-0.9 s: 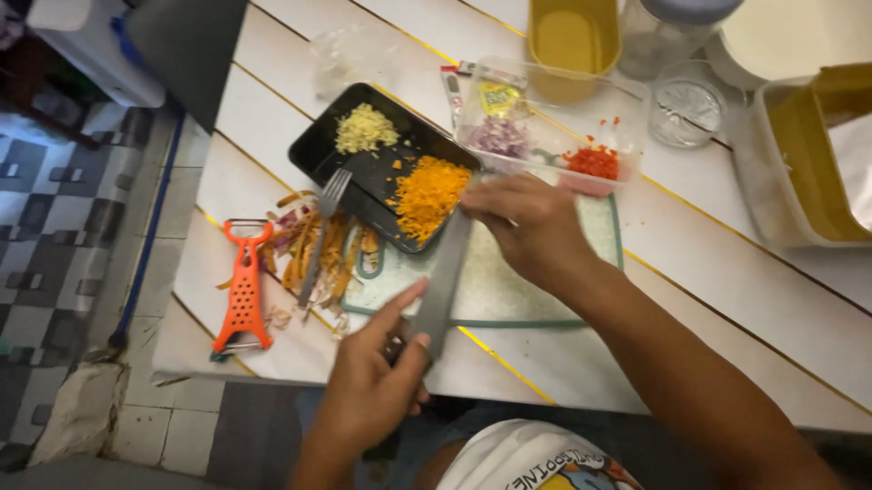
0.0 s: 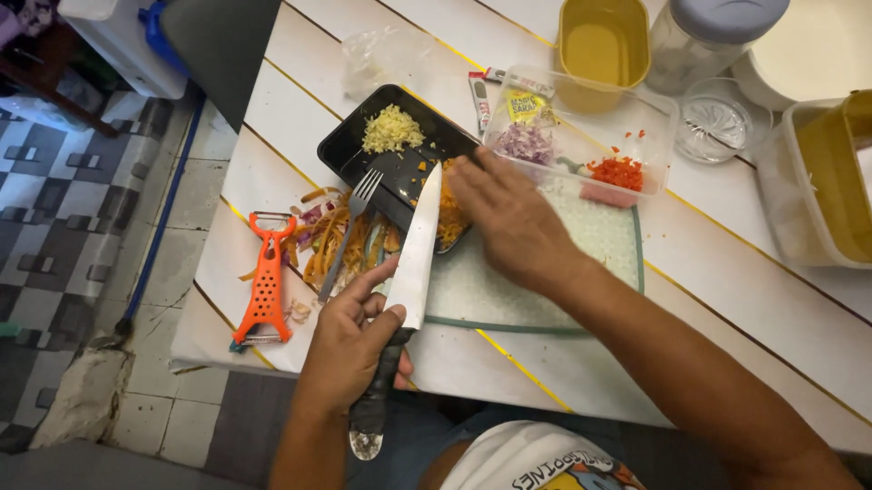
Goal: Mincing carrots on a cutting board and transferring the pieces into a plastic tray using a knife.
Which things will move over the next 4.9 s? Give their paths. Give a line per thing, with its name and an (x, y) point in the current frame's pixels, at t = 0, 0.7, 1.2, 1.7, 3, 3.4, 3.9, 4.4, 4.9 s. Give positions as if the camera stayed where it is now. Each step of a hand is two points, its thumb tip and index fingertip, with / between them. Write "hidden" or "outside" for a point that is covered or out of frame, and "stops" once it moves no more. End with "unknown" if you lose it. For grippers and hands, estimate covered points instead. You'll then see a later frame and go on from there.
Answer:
kitchen knife with black handle: (405, 305) (467, 351) (504, 343) (553, 363) (492, 352) (419, 331) (406, 337) (449, 364) (439, 368)
left hand: (404, 309)/(399, 257) (456, 371)/(463, 325) (498, 355)/(504, 310) (548, 372)/(559, 327) (483, 370)/(488, 312) (417, 337)/(414, 284) (405, 353)/(392, 301) (446, 381)/(436, 333) (432, 380)/(427, 335)
right hand: (493, 210)/(448, 174) (647, 267)/(633, 235) (603, 273)/(604, 254) (609, 266)/(603, 257) (559, 234)/(553, 234) (500, 197)/(475, 188) (528, 274)/(515, 253) (624, 286)/(626, 271) (601, 279)/(597, 279)

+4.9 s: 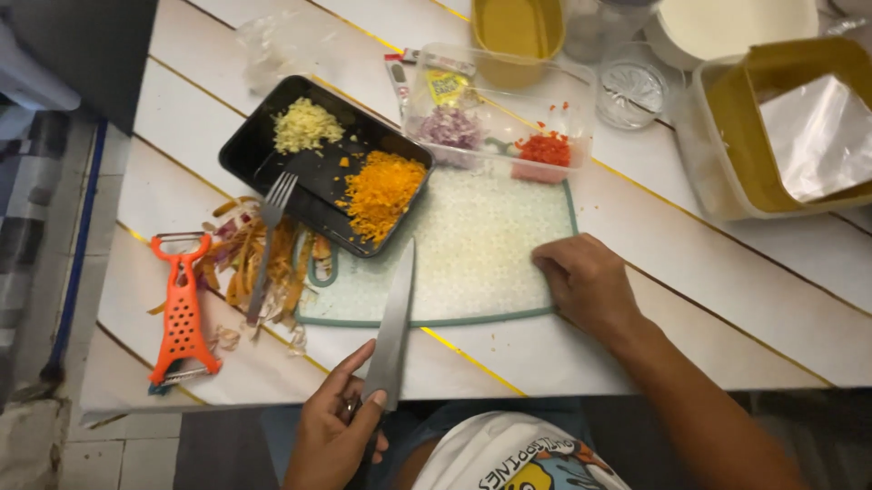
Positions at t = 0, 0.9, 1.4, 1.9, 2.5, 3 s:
kitchen knife with black handle: (386, 373) (375, 376) (403, 361) (413, 357) (399, 360) (391, 352)
left hand: (378, 388)/(370, 340) (370, 393)/(364, 344) (403, 371)/(392, 321) (414, 365)/(402, 320) (401, 370)/(393, 321) (388, 367)/(392, 314)
right hand: (540, 258)/(536, 259) (530, 205)/(508, 186) (608, 220)/(617, 213) (601, 216)/(602, 220) (530, 202)/(537, 210) (410, 224)/(395, 216)

